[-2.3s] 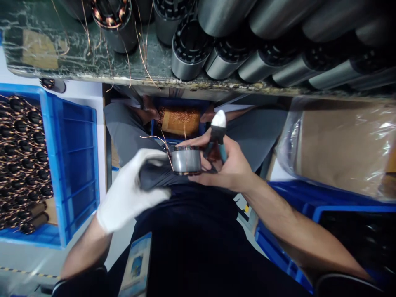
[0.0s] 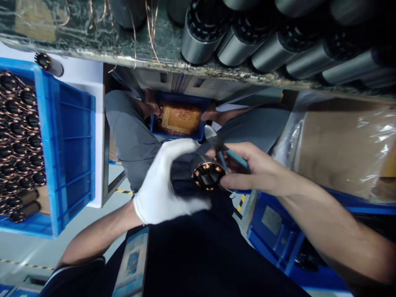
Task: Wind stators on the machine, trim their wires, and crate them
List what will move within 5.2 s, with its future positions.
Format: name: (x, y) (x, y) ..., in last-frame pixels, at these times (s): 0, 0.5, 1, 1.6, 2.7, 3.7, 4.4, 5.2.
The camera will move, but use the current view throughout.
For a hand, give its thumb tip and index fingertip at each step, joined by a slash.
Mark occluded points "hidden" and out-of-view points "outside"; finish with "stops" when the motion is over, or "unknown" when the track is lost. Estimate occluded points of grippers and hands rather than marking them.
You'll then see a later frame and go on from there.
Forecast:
wire cutters with teal handles: (223, 150) hidden hidden (168, 174) (211, 157) (229, 112) (248, 177) (234, 167)
copper-wound stator: (208, 174) (43, 219) (45, 211) (18, 212) stops
copper-wound stator: (129, 12) (129, 12) (129, 12) (129, 12) (163, 154) (193, 139) (191, 161) (199, 159)
left hand: (207, 191)/(206, 157) (59, 217)/(48, 217) (46, 207)/(49, 200) (76, 94)/(22, 46) (193, 162)/(180, 111) (178, 169)/(165, 125) (215, 184)/(210, 161) (212, 172)/(203, 159)

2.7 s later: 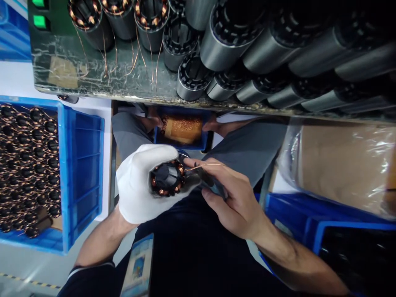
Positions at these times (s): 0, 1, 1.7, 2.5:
wire cutters with teal handles: (209, 181) (223, 141) (244, 199) (232, 188)
copper-wound stator: (167, 178) (194, 161) (192, 181) (201, 177)
left hand: (193, 185)/(179, 150) (180, 190)/(169, 153) (214, 204)/(209, 184) (213, 191)/(203, 179)
right hand: (203, 189)/(184, 168) (193, 188)/(198, 153) (244, 195)/(206, 176) (240, 187)/(205, 166)

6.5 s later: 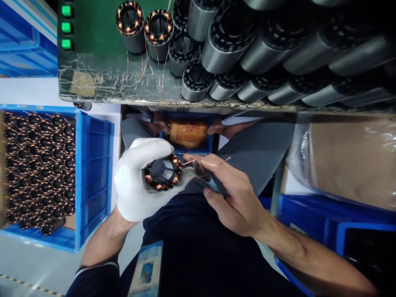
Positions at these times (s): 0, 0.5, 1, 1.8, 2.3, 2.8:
wire cutters with teal handles: (206, 177) (198, 162) (216, 144) (241, 201) (243, 196) (232, 190)
copper-wound stator: hidden (164, 157) (195, 166) (194, 182) (195, 180) (202, 175)
right hand: (203, 187)/(183, 161) (188, 165)/(179, 159) (196, 184)/(195, 158) (247, 200)/(207, 179) (244, 191)/(206, 174) (234, 189)/(202, 164)

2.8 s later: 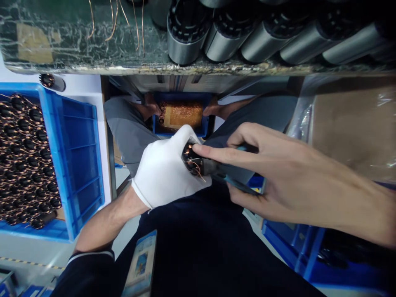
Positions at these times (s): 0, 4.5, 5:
wire cutters with teal handles: (228, 174) (208, 162) (197, 155)
right hand: (229, 173)/(194, 146) (197, 173)/(179, 143) (182, 159)/(169, 143)

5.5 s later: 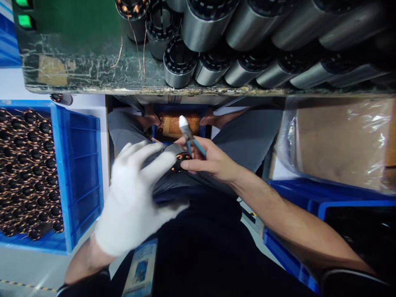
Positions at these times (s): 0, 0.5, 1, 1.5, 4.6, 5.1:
wire cutters with teal handles: (191, 138) (209, 175) (227, 184) (220, 177) hidden hidden
copper-wound stator: (178, 158) (175, 175) (180, 170) (183, 166) (52, 244) (44, 245)
left hand: (176, 192)/(174, 156) (196, 203)/(198, 170) (196, 188)/(191, 169) (201, 185)/(191, 169) (69, 238)/(64, 230) (62, 241)/(63, 234)
right hand: (176, 171)/(174, 149) (191, 189)/(177, 168) (230, 182)/(192, 165) (231, 177)/(194, 161) unknown

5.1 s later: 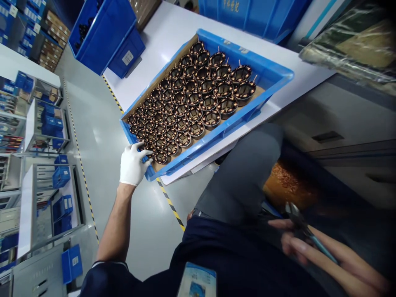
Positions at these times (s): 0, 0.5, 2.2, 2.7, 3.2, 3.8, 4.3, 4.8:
wire cutters with teal handles: hidden (305, 232) hidden outside hidden hidden hidden hidden
left hand: (150, 158)/(152, 154) (254, 158)/(245, 97) unknown

